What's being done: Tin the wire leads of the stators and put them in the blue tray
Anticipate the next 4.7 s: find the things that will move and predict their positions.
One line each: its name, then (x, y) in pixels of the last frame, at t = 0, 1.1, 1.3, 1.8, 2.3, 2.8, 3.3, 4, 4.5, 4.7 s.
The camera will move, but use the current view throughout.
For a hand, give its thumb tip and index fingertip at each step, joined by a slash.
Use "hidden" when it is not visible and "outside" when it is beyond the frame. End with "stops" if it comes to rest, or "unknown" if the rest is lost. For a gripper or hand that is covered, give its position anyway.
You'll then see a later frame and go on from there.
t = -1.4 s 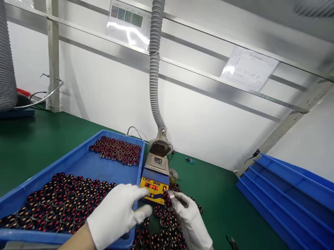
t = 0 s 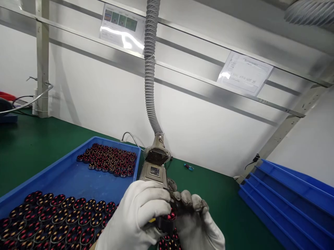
round stator with red and copper windings: (166, 221) (160, 210) (158, 207) (162, 205) (149, 213) (150, 213) (152, 208) (159, 211) (154, 216) (160, 211)
left hand: (167, 211)/(172, 213) (161, 208)/(167, 207) (145, 191)/(152, 195) (151, 203)/(157, 191) (148, 200)/(154, 209) (151, 200)/(153, 208) (142, 191)/(146, 199) (160, 243)/(167, 202) (157, 209)/(161, 206) (142, 189)/(145, 190)
right hand: (201, 211)/(191, 211) (163, 204)/(159, 191) (164, 207)/(158, 192) (171, 202)/(159, 195) (156, 202)/(152, 192) (155, 203)/(151, 192) (160, 204)/(156, 193) (166, 204)/(161, 197) (165, 202)/(158, 197) (170, 206)/(158, 194)

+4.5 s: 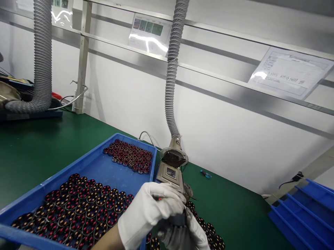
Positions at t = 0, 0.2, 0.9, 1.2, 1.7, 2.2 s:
round stator with red and copper windings: (178, 216) (183, 213) (185, 218) (186, 205) (186, 209) (180, 210)
left hand: (183, 210)/(187, 208) (169, 188)/(171, 190) (170, 214)/(184, 211) (172, 200)/(181, 186) (175, 197)/(178, 181) (172, 201)/(179, 182)
right hand: (187, 205)/(179, 199) (194, 210)/(180, 196) (191, 214)/(183, 199) (177, 208)/(192, 200) (176, 209)/(194, 213) (175, 216)/(181, 217)

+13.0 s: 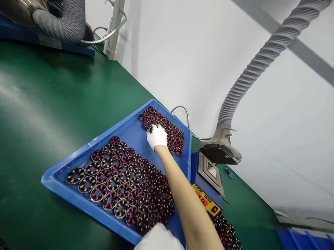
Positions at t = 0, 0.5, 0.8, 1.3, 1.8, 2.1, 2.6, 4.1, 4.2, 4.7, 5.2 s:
left hand: (176, 248)/outside outside outside outside outside outside outside outside outside outside outside
right hand: (146, 133)/(150, 129) (160, 155)/(165, 149) (162, 153)/(166, 149) outside/(207, 241) outside unknown

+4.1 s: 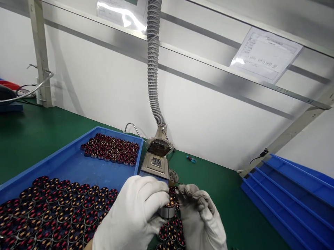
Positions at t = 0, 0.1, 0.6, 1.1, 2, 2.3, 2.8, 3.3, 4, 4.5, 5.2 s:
round stator with copper windings: (168, 208) (166, 206) (164, 197) (159, 198) (161, 199) (156, 195) (161, 195) (154, 202) (161, 204) (157, 198) (156, 201)
left hand: (167, 202)/(171, 199) (165, 200)/(170, 197) (156, 193)/(166, 190) (151, 190)/(161, 194) (155, 198)/(162, 193) (148, 188)/(153, 180) (148, 193)/(155, 178) (145, 182)/(150, 184) (144, 203)/(156, 198) (164, 197)/(168, 180) (147, 194)/(151, 180)
right hand: (196, 202)/(190, 199) (182, 202)/(180, 197) (170, 197)/(175, 184) (163, 198)/(160, 182) (164, 197)/(161, 183) (161, 193)/(159, 183) (170, 195)/(160, 185) (164, 196)/(153, 188) (172, 203)/(161, 186) (148, 202)/(166, 203) (152, 202)/(160, 207)

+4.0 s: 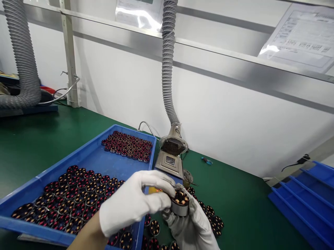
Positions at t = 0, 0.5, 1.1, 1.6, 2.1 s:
round stator with copper windings: (180, 203) (176, 196) (175, 199) (168, 199) (171, 197)
left hand: (163, 199)/(175, 196) (183, 196)/(186, 179) (165, 191)/(169, 177) (164, 186)/(169, 170) (158, 167)/(161, 163)
right hand: (190, 204)/(178, 185) (166, 199)/(185, 202) (169, 199)/(179, 206) (162, 199)/(172, 204) (166, 198)/(175, 204)

